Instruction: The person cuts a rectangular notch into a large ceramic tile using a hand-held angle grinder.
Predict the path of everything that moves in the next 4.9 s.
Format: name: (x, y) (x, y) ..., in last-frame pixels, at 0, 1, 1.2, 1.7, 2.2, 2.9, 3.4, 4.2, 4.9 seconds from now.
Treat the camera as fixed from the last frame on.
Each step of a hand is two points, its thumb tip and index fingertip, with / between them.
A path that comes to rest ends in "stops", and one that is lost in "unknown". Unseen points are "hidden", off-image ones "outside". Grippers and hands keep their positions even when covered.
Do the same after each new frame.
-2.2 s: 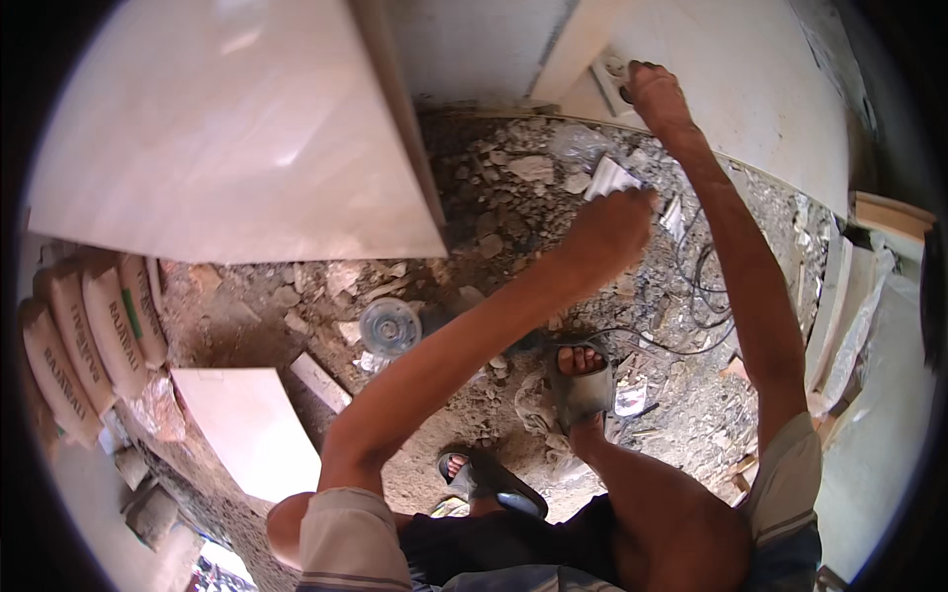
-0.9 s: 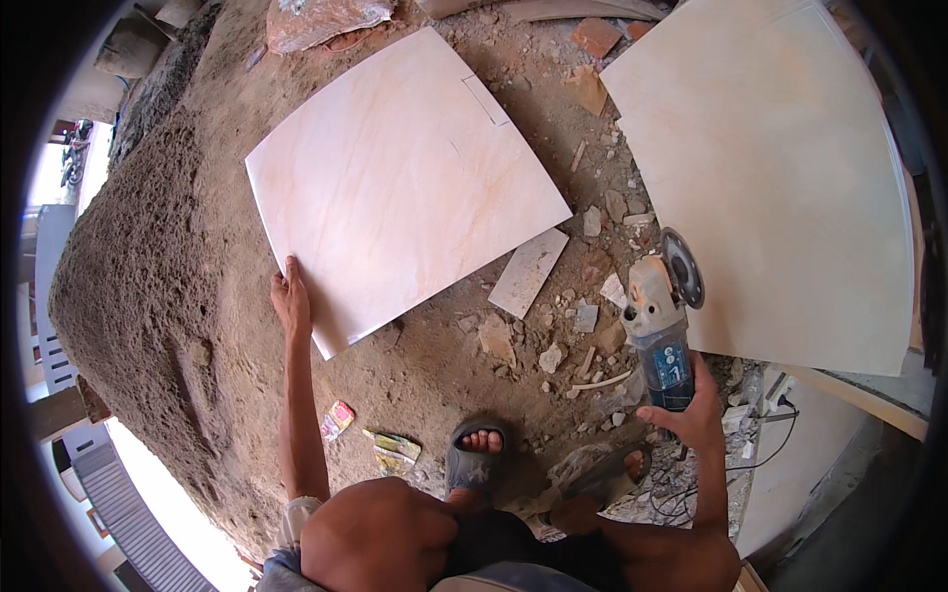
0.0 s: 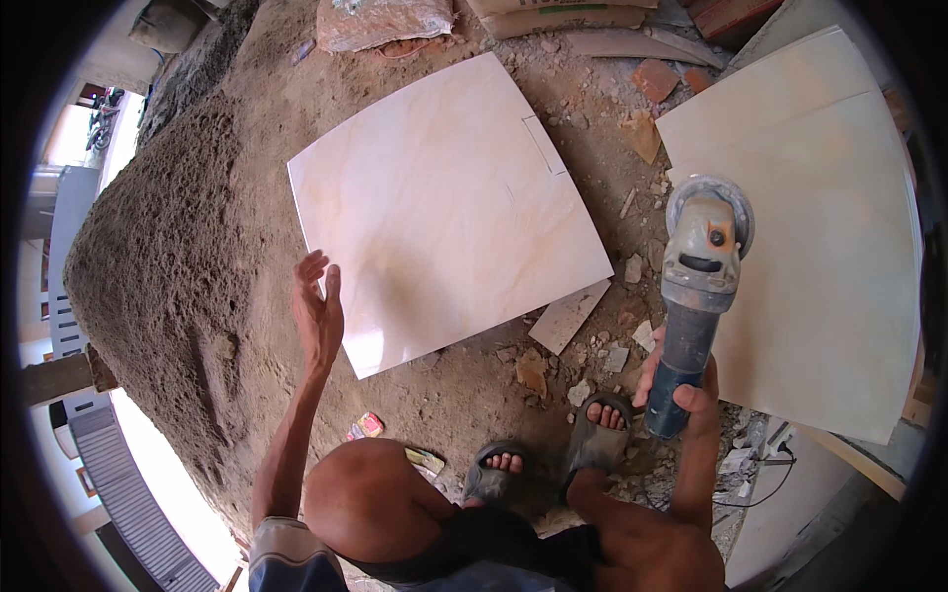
blue angle grinder: (695, 303) (671, 272) (678, 291) (592, 238) (530, 188) stops
left hand: (334, 266)/(320, 255) (637, 261)/(648, 301) (651, 273)/(659, 334) (516, 229)/(536, 235) (544, 185)/(512, 190) (540, 176)/(500, 179) stops
right hand: (673, 388)/(660, 328) (702, 343)/(645, 318) (702, 368)/(649, 340) (582, 317)/(586, 270) (529, 249)/(549, 215) (525, 239)/(547, 210) stops

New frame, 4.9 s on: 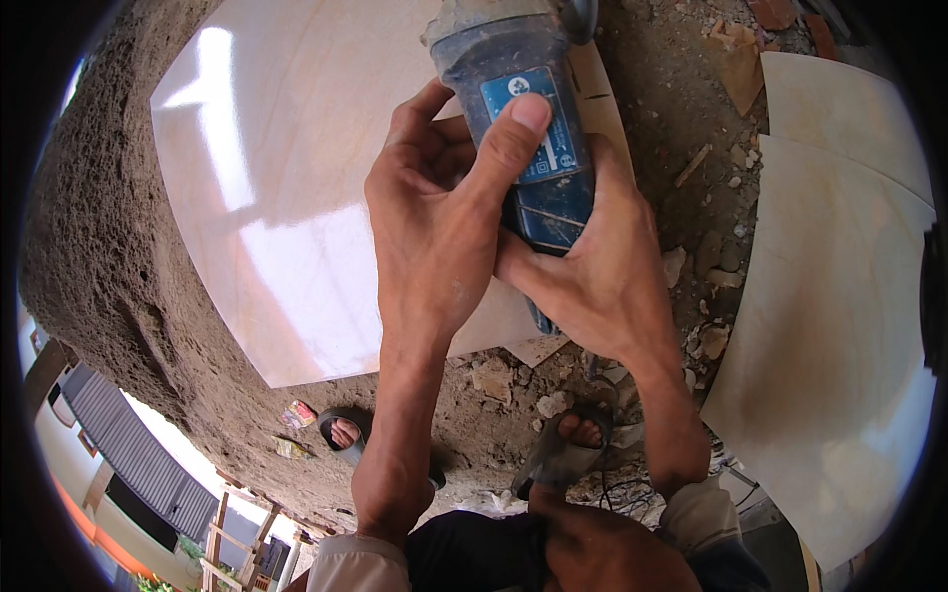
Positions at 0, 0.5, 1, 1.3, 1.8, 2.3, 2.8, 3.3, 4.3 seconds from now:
blue angle grinder: (517, 107) (516, 104) (518, 108) (519, 114) (523, 124) (525, 135) (533, 150) (536, 157) (540, 177)
left hand: (549, 111)/(461, 101) (544, 106)/(459, 97) (543, 112)/(464, 103) (546, 118)/(463, 108) (550, 129)/(466, 114) (554, 144)/(468, 128) (566, 164)/(476, 136) unknown
right hand: (488, 236)/(542, 160) (488, 232)/(548, 165) (487, 239)/(545, 169) (491, 244)/(546, 175) (495, 253)/(547, 185) (497, 266)/(551, 193) (503, 279)/(554, 205) (508, 286)/(559, 211) (516, 303)/(563, 231)

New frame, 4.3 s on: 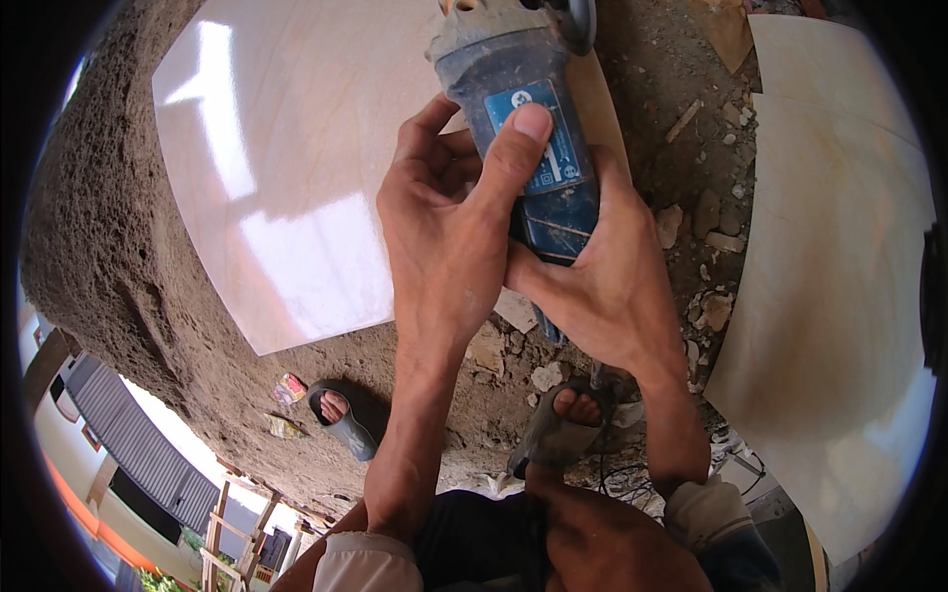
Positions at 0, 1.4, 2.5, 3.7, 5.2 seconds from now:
blue angle grinder: (520, 115) (531, 126) (528, 88) (518, 72) (524, 76)
left hand: (545, 118)/(462, 112) (547, 125)/(474, 118) (533, 81)/(470, 78) (521, 62)/(464, 65) outside
right hand: (498, 244)/(549, 176) (497, 248)/(556, 176) (486, 210)/(552, 129) (477, 194)/(543, 119) (488, 192)/(545, 130)

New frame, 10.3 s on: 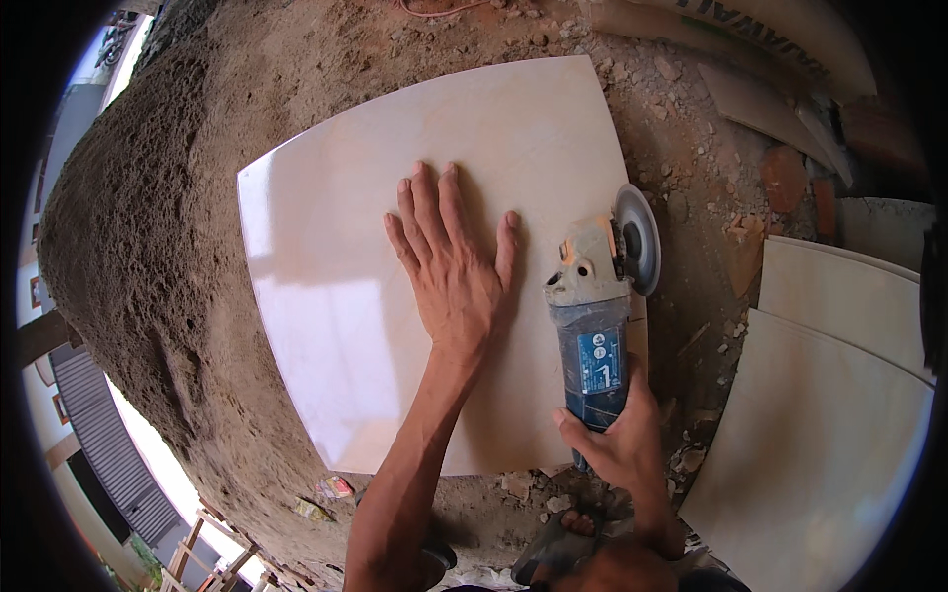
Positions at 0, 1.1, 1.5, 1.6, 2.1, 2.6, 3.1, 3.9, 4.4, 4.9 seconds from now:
left hand: (508, 218)/(445, 170) (606, 348)/(535, 312) (610, 355)/(543, 314) (611, 356)/(543, 316) (612, 353)/(547, 314) (613, 362)/(546, 323) (614, 359)/(551, 321) stops

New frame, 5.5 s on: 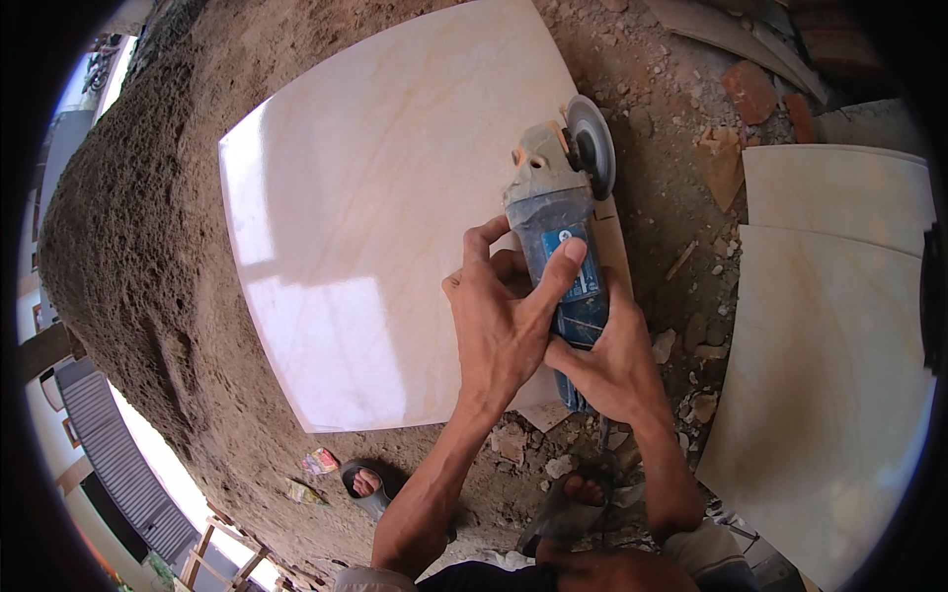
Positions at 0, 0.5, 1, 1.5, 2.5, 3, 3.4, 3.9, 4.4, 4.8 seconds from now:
left hand: (579, 244)/(518, 230) (576, 240)/(516, 226) (577, 236)/(515, 226) (576, 234)/(515, 225) (577, 239)/(514, 231) (573, 245)/(507, 239) (577, 249)/(508, 240) (578, 256)/(507, 244) stops
right hand: (538, 336)/(575, 280) (538, 334)/(573, 275) (537, 330)/(573, 272) (537, 328)/(573, 270) (542, 332)/(573, 275) (547, 342)/(574, 282) (549, 349)/(573, 285) (548, 352)/(574, 291) stops

